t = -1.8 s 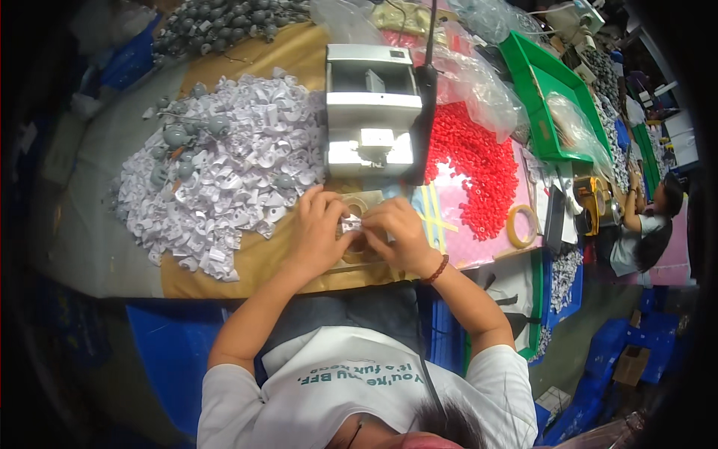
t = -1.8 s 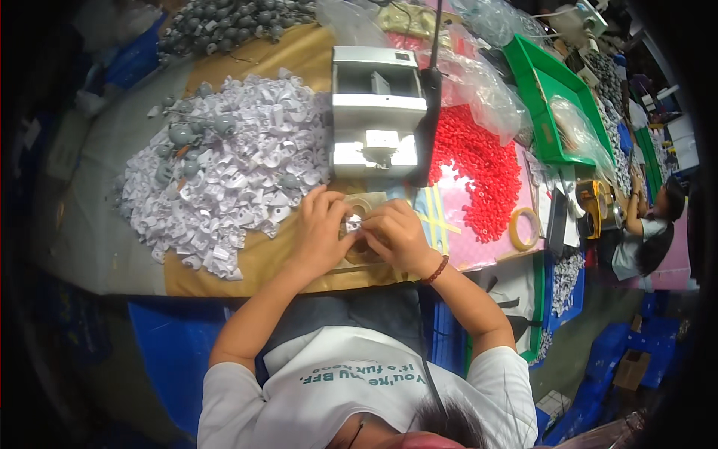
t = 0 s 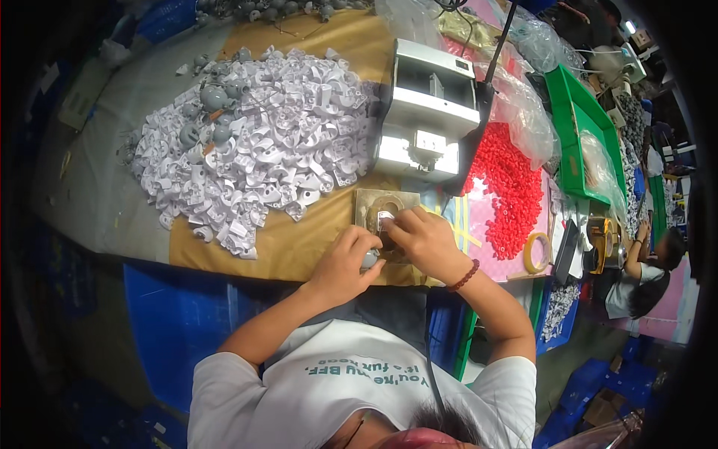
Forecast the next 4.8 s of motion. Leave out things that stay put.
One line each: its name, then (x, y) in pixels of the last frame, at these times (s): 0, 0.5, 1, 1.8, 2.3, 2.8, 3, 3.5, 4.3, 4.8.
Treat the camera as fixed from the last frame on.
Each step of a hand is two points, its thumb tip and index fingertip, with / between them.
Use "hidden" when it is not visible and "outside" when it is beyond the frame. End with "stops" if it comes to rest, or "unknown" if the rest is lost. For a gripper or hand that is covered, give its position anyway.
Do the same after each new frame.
black electric screwdriver: (477, 131) (477, 131) (477, 131) (477, 131) (477, 131) (477, 131) (479, 138) (480, 105) (469, 162) (466, 183)
gray ball parts on a string: (369, 259) (399, 246) (428, 232) (433, 203) (394, 210) (392, 213) (393, 213) (391, 218) hidden hidden
left hand: (378, 264)/(375, 245) (363, 251)/(367, 240) (372, 243)/(388, 223) (372, 240)/(387, 222) (372, 241)/(380, 228) (386, 229)/(390, 208) (387, 227)/(390, 207) (387, 228)/(388, 208) stops
right hand: (399, 241)/(391, 226) (398, 243)/(395, 236) (439, 231)/(433, 210) (429, 211)/(423, 190) (385, 221)/(405, 208) (468, 144)/(483, 127) (473, 137)/(489, 123) (447, 102)/(456, 100) (401, 190)/(421, 143) (394, 205)/(404, 195)

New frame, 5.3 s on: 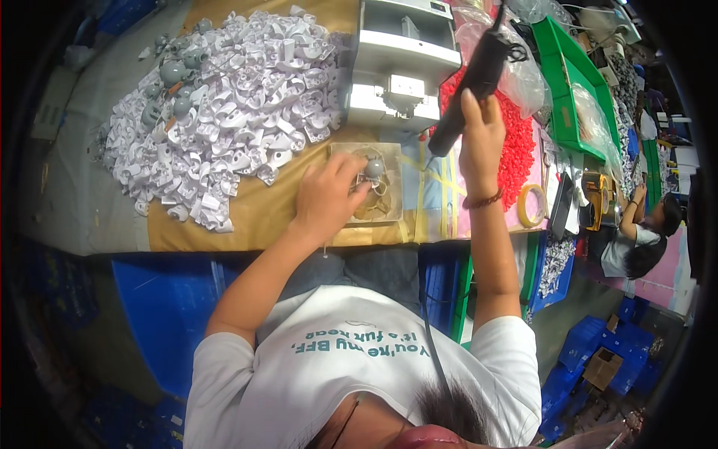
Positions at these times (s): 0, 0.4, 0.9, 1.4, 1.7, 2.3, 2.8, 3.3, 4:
black electric screwdriver: (471, 92) (455, 80) stops
white plastic shell piece: (368, 182) (366, 184) (370, 181) (285, 115) hidden hidden hidden hidden hidden
gray ball parts on a string: (374, 169) (372, 170) (376, 169) (261, 172) hidden hidden hidden hidden hidden
white plastic shell piece: hidden hidden hidden hidden hidden hidden hidden (335, 152) (363, 174)
left hand: (364, 187)/(362, 166) (361, 189)/(363, 167) (364, 187)/(367, 165) (267, 99)/(284, 97) outside (249, 153)/(253, 133) (284, 155)/(290, 142) (321, 160)/(332, 144) (362, 188)/(368, 160)
right hand: (463, 95)/(468, 93) (381, 161)/(381, 151) (393, 128)/(382, 128) (442, 136)/(429, 134) (469, 131)/(459, 129) (477, 143)/(476, 136) (479, 144)/(478, 141) (475, 143)/(473, 135) (381, 181)/(385, 175)

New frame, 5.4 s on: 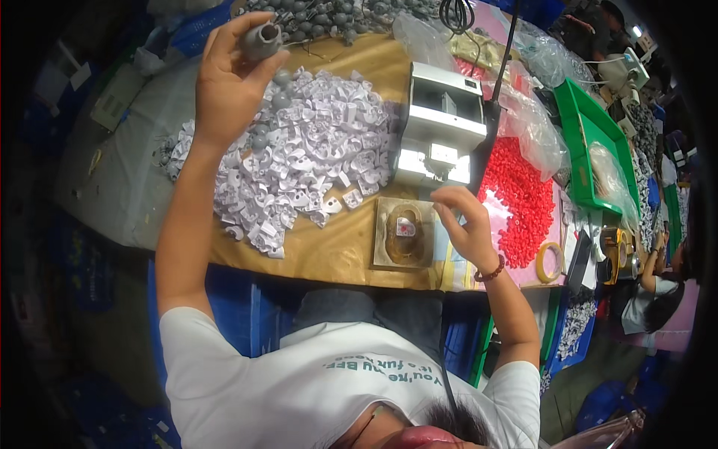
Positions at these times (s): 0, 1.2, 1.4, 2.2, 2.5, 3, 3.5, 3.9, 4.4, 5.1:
black electric screwdriver: (484, 144) (484, 144) (484, 144) (484, 144) (484, 144) (484, 144) (484, 144) (484, 144) (474, 147) (523, 131)
gray ball parts on a string: (261, 42) (377, 260) (384, 265) (444, 227) (437, 214) (421, 211) (407, 216) (399, 225) (401, 227) (411, 221)
left hand: (282, 57)/(270, 23) (384, 260)/(385, 255) (389, 268)/(393, 261) (389, 255)/(404, 230) (388, 250)/(404, 229) (391, 248)/(402, 232) (391, 245)/(399, 233) (396, 235)/(401, 214) (397, 234)/(399, 215) (403, 236)/(405, 218)
right hand: (439, 209)/(435, 198) (420, 239)/(411, 231) (412, 243)/(404, 229) (440, 241)/(432, 220) (434, 225)/(434, 206) (420, 222)/(418, 205) (405, 231)/(401, 206) (474, 200)/(470, 170) (465, 166)/(481, 149) (469, 130)/(499, 99)

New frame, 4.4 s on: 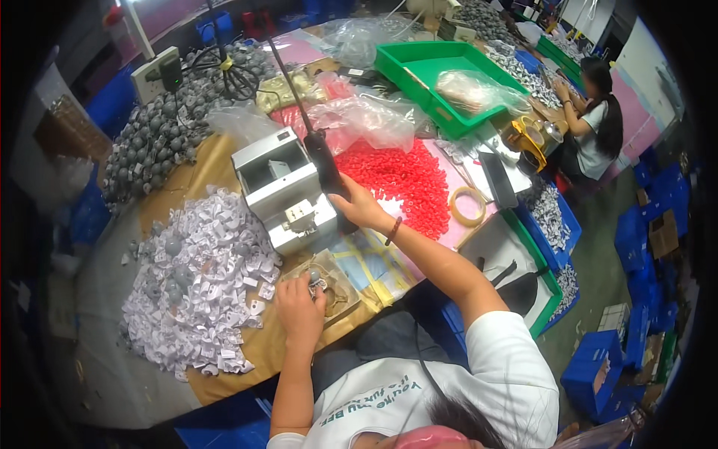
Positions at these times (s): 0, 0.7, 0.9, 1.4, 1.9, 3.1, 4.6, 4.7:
black electric screwdriver: (329, 177) (325, 150) (292, 148) (299, 207) (315, 223) (341, 185) (329, 185) (329, 185)
white plastic shell piece: hidden hidden hidden hidden hidden (319, 286) (189, 217) (127, 155)
gray ball parts on a string: (315, 285) (317, 276) (317, 277) hidden hidden (318, 276) (200, 252) (141, 179)
left hand: (317, 293)/(307, 278) (321, 291)/(311, 278) (323, 292)/(312, 278) (322, 289)/(310, 279) (320, 291)/(310, 283) (321, 292)/(309, 279) (175, 223)/(185, 218) (120, 174)/(124, 174)
right hand: (329, 201)/(333, 175) (285, 190)/(291, 144) (261, 183)/(269, 162) (278, 259)/(283, 242) (297, 270)/(281, 224) (341, 194)/(346, 178) (364, 215)/(356, 211) (369, 207)/(362, 205)

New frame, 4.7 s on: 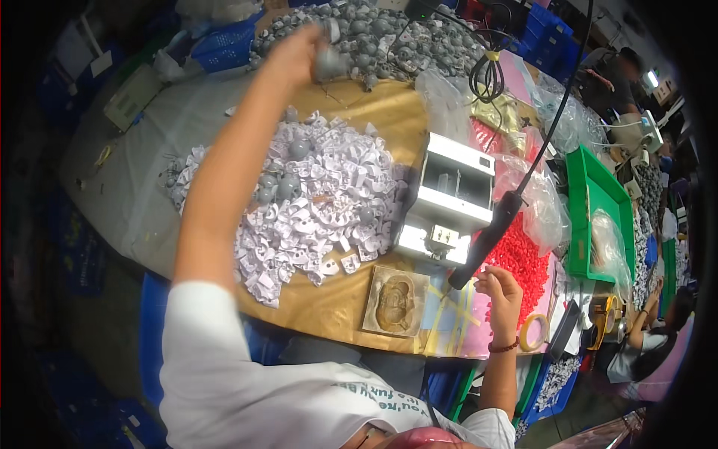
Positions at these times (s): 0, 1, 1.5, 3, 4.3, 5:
small red plastic piece: hidden hidden (438, 297) (394, 304) hidden hidden
gray ball parts on a string: (366, 217) (366, 217) (366, 217) (384, 256) hidden hidden
left hand: (312, 41)/(312, 42) (348, 273)/(358, 261) (397, 308)/(403, 293) (375, 275)/(394, 251) (382, 318)/(397, 296) (371, 298)/(385, 287)
right hand: (490, 278)/(485, 269) (497, 271)/(497, 265) (439, 304)/(441, 294) (418, 269)/(412, 251) (416, 315)/(409, 296) unknown

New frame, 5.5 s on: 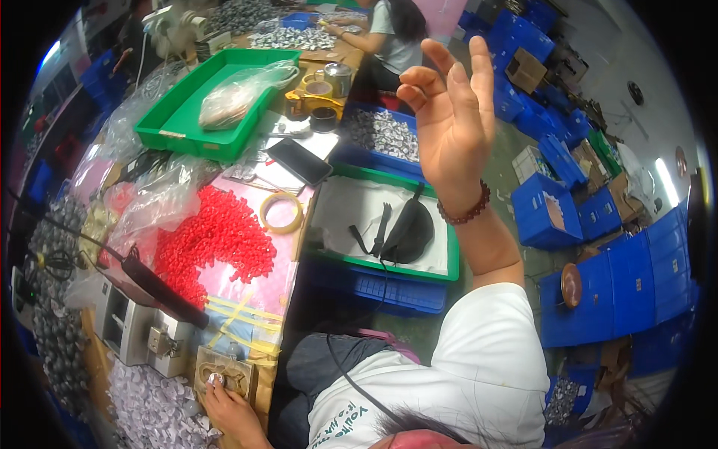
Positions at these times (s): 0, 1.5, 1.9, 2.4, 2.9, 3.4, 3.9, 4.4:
black electric screwdriver: (163, 290) (163, 290) (163, 290) (163, 290) (163, 290) (156, 281) (109, 315) (151, 343)
gray ball parts on a string: hidden (236, 345) (215, 328) (217, 359) (211, 364) stops
left hand: (223, 391)/(215, 380) (236, 388)/(219, 376) (238, 385)/(218, 375) (236, 385)/(224, 379) (225, 377)/(210, 375) stops
right hand: (458, 70)/(472, 38) (248, 341)/(225, 343) (222, 343)/(206, 336) (221, 367)/(206, 357) (219, 367)/(186, 357) (160, 295)/(155, 275) (118, 340)/(105, 317) (166, 378)/(137, 338)

